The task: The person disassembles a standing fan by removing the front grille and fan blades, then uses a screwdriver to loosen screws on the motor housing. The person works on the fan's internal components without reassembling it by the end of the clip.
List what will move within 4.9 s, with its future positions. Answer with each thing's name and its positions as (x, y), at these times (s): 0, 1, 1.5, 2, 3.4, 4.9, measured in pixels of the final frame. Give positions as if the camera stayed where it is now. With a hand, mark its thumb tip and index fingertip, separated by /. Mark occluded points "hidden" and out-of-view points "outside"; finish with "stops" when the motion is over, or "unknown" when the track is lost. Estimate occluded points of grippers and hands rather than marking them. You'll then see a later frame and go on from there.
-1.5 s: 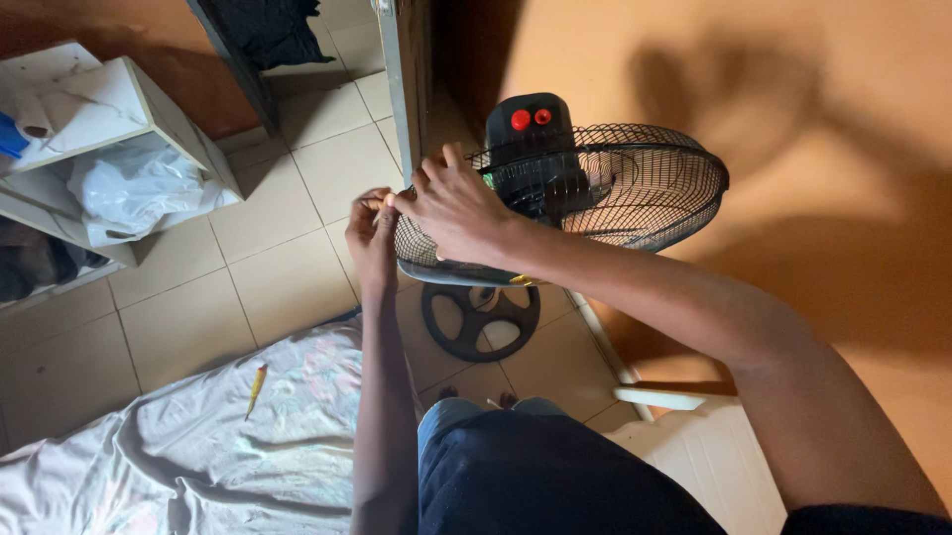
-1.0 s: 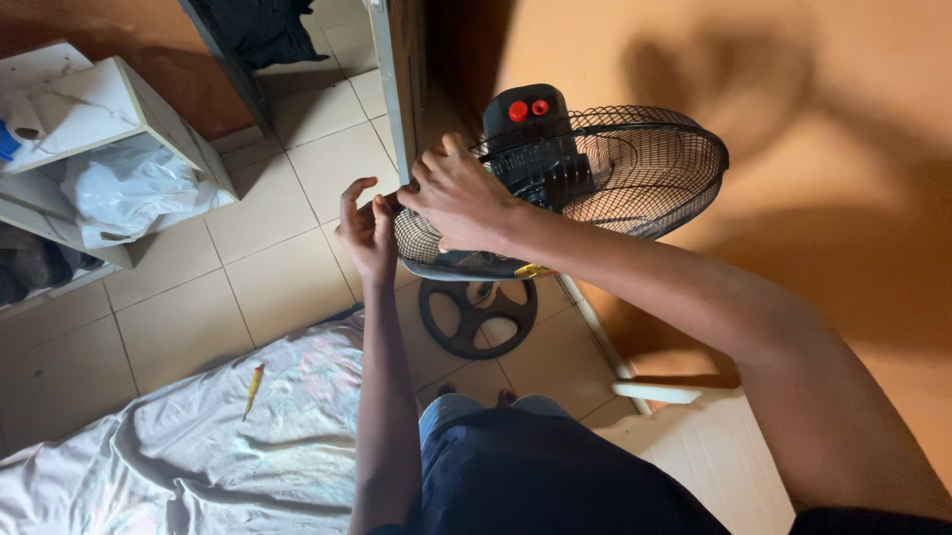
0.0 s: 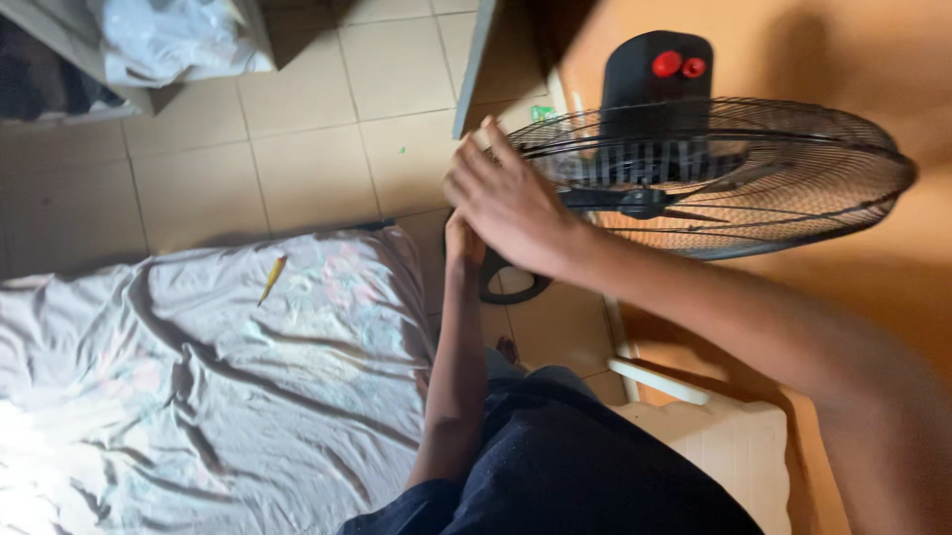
black wire front grille with gold badge: (669, 230) (669, 229) (651, 237) (630, 240) (649, 201) (627, 198)
left hand: (463, 198)/(479, 187) (466, 194)/(474, 191) (462, 197)/(466, 192) (454, 175)/(452, 146) (840, 239)/(844, 229) (755, 289)/(754, 263)
right hand: (476, 202)/(450, 165) (533, 213)/(524, 171) (480, 204)/(482, 184) (795, 315)/(786, 303) (824, 251)/(838, 261) (677, 273)/(683, 275)

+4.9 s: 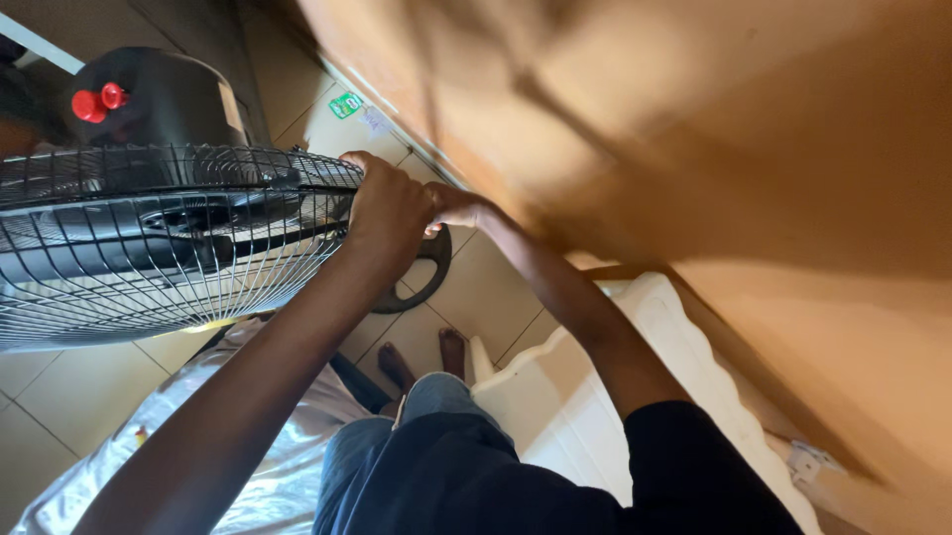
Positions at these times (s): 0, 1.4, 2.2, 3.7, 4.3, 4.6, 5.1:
black wire front grille with gold badge: (171, 290) (234, 343) (563, 409) (754, 350) stops
yellow screwdriver: (143, 435) (143, 435) (143, 435) (143, 435) (143, 435) (143, 435) (261, 362)
left hand: (418, 238)/(405, 210) (52, 412)/(51, 411) (433, 437)/(425, 385) (453, 388)/(464, 370) (289, 321)/(292, 316) (206, 345)/(209, 343) (184, 377)/(186, 377)
right hand: (420, 230)/(429, 227) (390, 284)/(393, 268) (695, 530)/outside (796, 385)/(809, 365) (261, 312)/(259, 295) (304, 367)/(306, 350) (311, 361)/(317, 342)

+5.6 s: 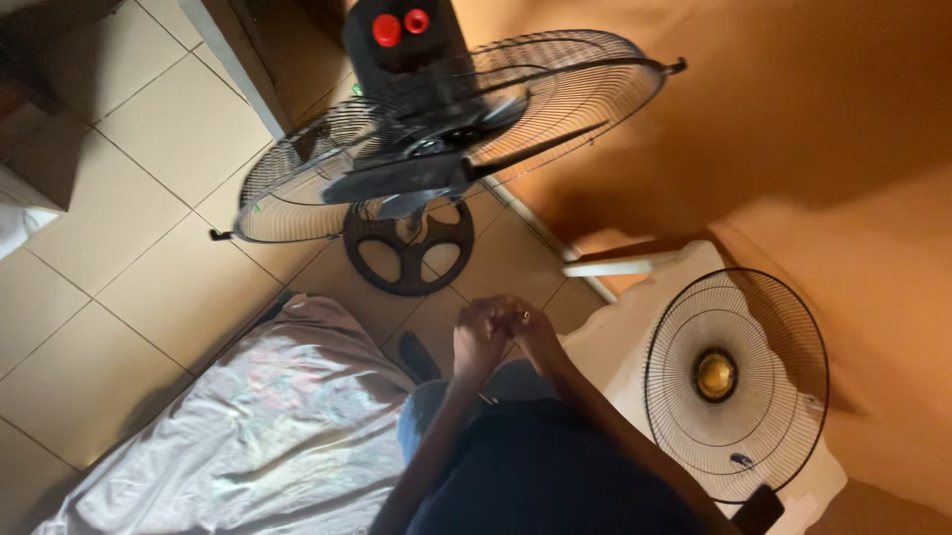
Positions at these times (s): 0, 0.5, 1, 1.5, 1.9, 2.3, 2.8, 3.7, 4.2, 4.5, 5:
yellow screwdriver: (452, 279) (634, 247) (616, 241) (575, 172) (578, 164) (576, 162) (566, 169) (556, 169) (540, 174) (548, 170) (550, 165)
black fan blade assembly: (451, 175) (451, 175) (481, 178) (483, 185) stops
left hand: (507, 320)/(504, 301) (439, 222)/(499, 195) (481, 201)/(475, 194) (490, 203)/(481, 199) stops
right hand: (503, 317)/(499, 306) (628, 235)/(602, 229) (604, 243)/(603, 228) (561, 174)/(567, 169) (562, 162)/(569, 158) (560, 164)/(569, 159) (570, 171)/(565, 172) (561, 182)/(563, 171) (539, 171)/(557, 165) (552, 180)/(556, 166) (570, 167)/(564, 152)

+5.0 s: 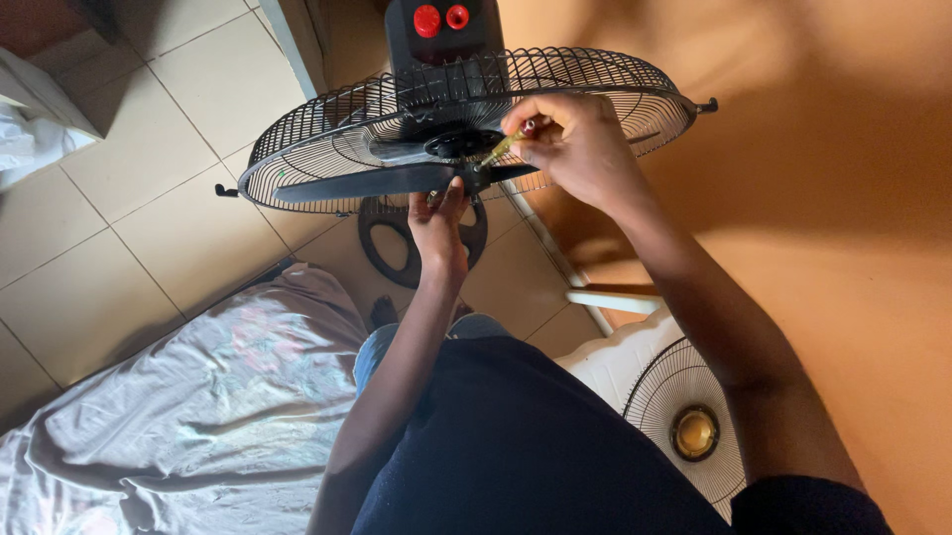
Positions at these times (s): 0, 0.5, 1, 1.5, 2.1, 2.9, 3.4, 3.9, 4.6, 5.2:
yellow screwdriver: (503, 147) (503, 150) (533, 280) (519, 287) (522, 146) (516, 145) (514, 150) (518, 152) (509, 159) (512, 179)
left hand: (456, 184)/(443, 172) (454, 183)/(443, 172) (487, 209)/(523, 201) (451, 198)/(479, 225) (475, 194)/(463, 168) (477, 190)/(468, 166) (478, 191)/(469, 166) (487, 189)/(474, 162) stops
right hand: (511, 145)/(506, 127) (523, 142)/(509, 125) (474, 204)/(476, 198) (505, 266)/(515, 243) (550, 142)/(554, 122) (537, 132)/(535, 116) (540, 141)/(534, 137) (528, 151)/(530, 138) (520, 144)/(527, 133) (520, 154)/(521, 148)

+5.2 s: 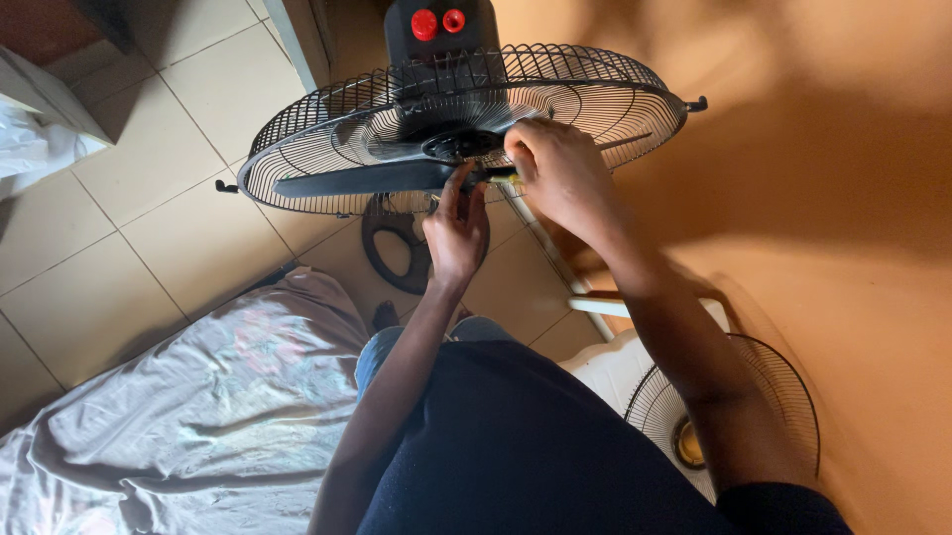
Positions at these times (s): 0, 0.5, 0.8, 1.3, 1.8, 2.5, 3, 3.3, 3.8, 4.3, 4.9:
yellow screwdriver: (503, 177) (514, 172) (493, 229) (454, 266) (476, 267) (478, 261) (466, 263) (453, 271) (447, 278) (458, 266) (474, 261)
black fan blade assembly: (469, 177) (465, 178) (457, 181) (457, 181) (458, 182) (459, 179) (450, 177) (443, 181) (438, 188) (446, 181) (452, 182)
left hand: (480, 191)/(467, 162) (485, 186)/(471, 170) (485, 242)/(496, 217) (405, 226)/(436, 241) (432, 193)/(483, 201) (432, 190)/(485, 196) (425, 187)/(463, 205) (421, 195)/(463, 208) (419, 201)/(462, 211) (421, 193)/(470, 205) (424, 191)/(474, 201)
right hand: (510, 152)/(511, 146) (529, 138)/(540, 130) (504, 184)/(509, 177) (477, 171)/(485, 171) (474, 175)/(478, 165) (473, 168)/(477, 163) (467, 171)/(467, 161) (461, 175)/(458, 164) (458, 183)/(452, 168) (462, 168)/(463, 159) (467, 167)/(468, 160)

